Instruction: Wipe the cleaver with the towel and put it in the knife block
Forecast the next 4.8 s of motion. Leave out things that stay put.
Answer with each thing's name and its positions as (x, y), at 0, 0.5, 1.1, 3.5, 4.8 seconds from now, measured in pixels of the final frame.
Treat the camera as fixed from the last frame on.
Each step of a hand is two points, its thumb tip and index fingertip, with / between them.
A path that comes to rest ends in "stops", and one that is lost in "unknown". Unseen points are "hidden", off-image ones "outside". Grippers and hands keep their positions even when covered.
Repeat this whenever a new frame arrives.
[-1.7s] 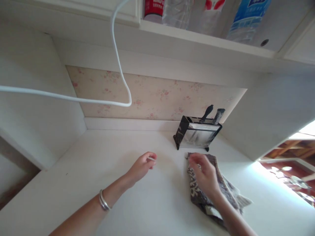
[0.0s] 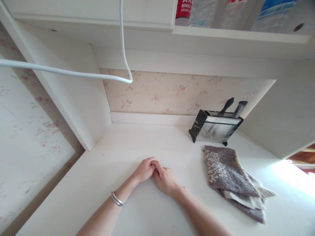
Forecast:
left hand: (154, 166)/(159, 167) (155, 166)/(158, 169) (154, 167)/(158, 169) (172, 171)/(174, 168) (158, 166)/(161, 169)
right hand: (155, 171)/(151, 165) (156, 175)/(150, 166) (156, 176)/(151, 166) (160, 162)/(158, 162) (160, 165)/(157, 169)

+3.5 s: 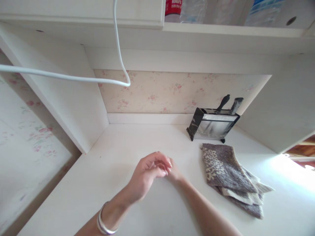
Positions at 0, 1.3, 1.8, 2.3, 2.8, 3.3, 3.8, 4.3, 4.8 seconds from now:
left hand: (167, 173)/(169, 170) (156, 167)/(158, 169) stops
right hand: (157, 163)/(155, 163) (158, 165)/(155, 169) stops

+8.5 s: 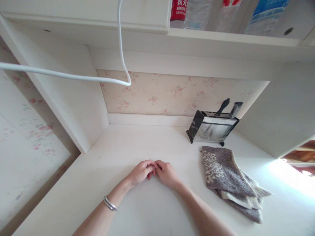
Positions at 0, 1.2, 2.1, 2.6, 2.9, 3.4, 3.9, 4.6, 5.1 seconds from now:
left hand: (154, 168)/(157, 170) (155, 168)/(157, 170) (155, 168)/(157, 170) (155, 168)/(157, 170) (155, 168)/(157, 170) (154, 168)/(157, 170) (156, 168)/(159, 170) (185, 142)/(186, 138) (202, 132)/(199, 121)
right hand: (157, 167)/(155, 172) (157, 167)/(154, 171) (157, 167)/(154, 171) (157, 167)/(154, 171) (157, 167)/(154, 171) (157, 167)/(154, 172) (158, 168)/(155, 173) (240, 128)/(242, 128) (234, 122)/(229, 123)

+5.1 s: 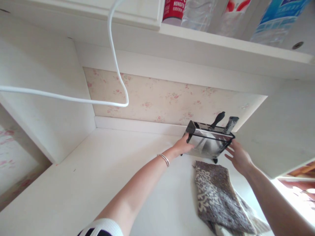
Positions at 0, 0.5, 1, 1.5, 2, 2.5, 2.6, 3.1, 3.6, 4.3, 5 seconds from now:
steel knife block with black frame: (208, 142) (187, 141) (160, 145) stops
black-handled honing steel: (217, 121) (217, 121) (217, 121) (217, 121) (161, 118) (164, 98) (165, 99) (172, 89) (133, 110) (64, 190) (40, 211)
cleaver with patterned handle: (230, 126) (230, 126) (230, 126) (230, 126) (230, 126) (230, 126) (230, 126) (230, 126) (230, 126) (178, 123) (184, 107)
left hand: (196, 148)/(194, 133) (175, 148)/(176, 133) (141, 153)/(145, 137) (159, 127)/(161, 116) (170, 115)/(166, 113) (175, 86)/(172, 81) (176, 85)/(173, 81) (194, 73)/(193, 60) (129, 125)/(129, 115) (54, 211)/(63, 209) outside/(38, 228)
right hand: (231, 139)/(226, 138) (204, 144)/(204, 135) (177, 150)/(178, 135) (175, 154)/(179, 138) (167, 177)/(167, 171) (165, 179)/(163, 178) (165, 180)/(163, 178) (165, 181)/(162, 179) (164, 182)/(162, 179) (174, 128)/(179, 118) (184, 84)/(187, 81)

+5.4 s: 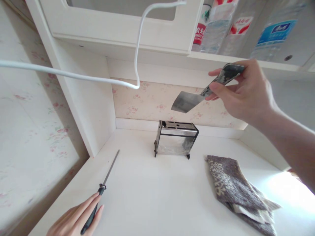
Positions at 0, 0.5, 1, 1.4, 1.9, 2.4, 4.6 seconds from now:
black-handled honing steel: (102, 188) (101, 189) (100, 186) (99, 184) (100, 184) (102, 182) (103, 181)
cleaver with patterned handle: (199, 96) (133, 156) (126, 174) (123, 176) (124, 176) (124, 174) (124, 173)
left hand: (97, 208)/(102, 199) (96, 215)/(97, 199) (95, 212)/(95, 197) (88, 210)/(95, 198) (93, 208)/(95, 193) (94, 202)/(96, 190) (121, 121)/(123, 120)
right hand: (212, 86)/(222, 67) (139, 184)/(135, 186) (124, 203)/(119, 203) (117, 209)/(112, 208) (122, 203)/(122, 203) (132, 197)/(121, 193) (158, 119)/(158, 117)

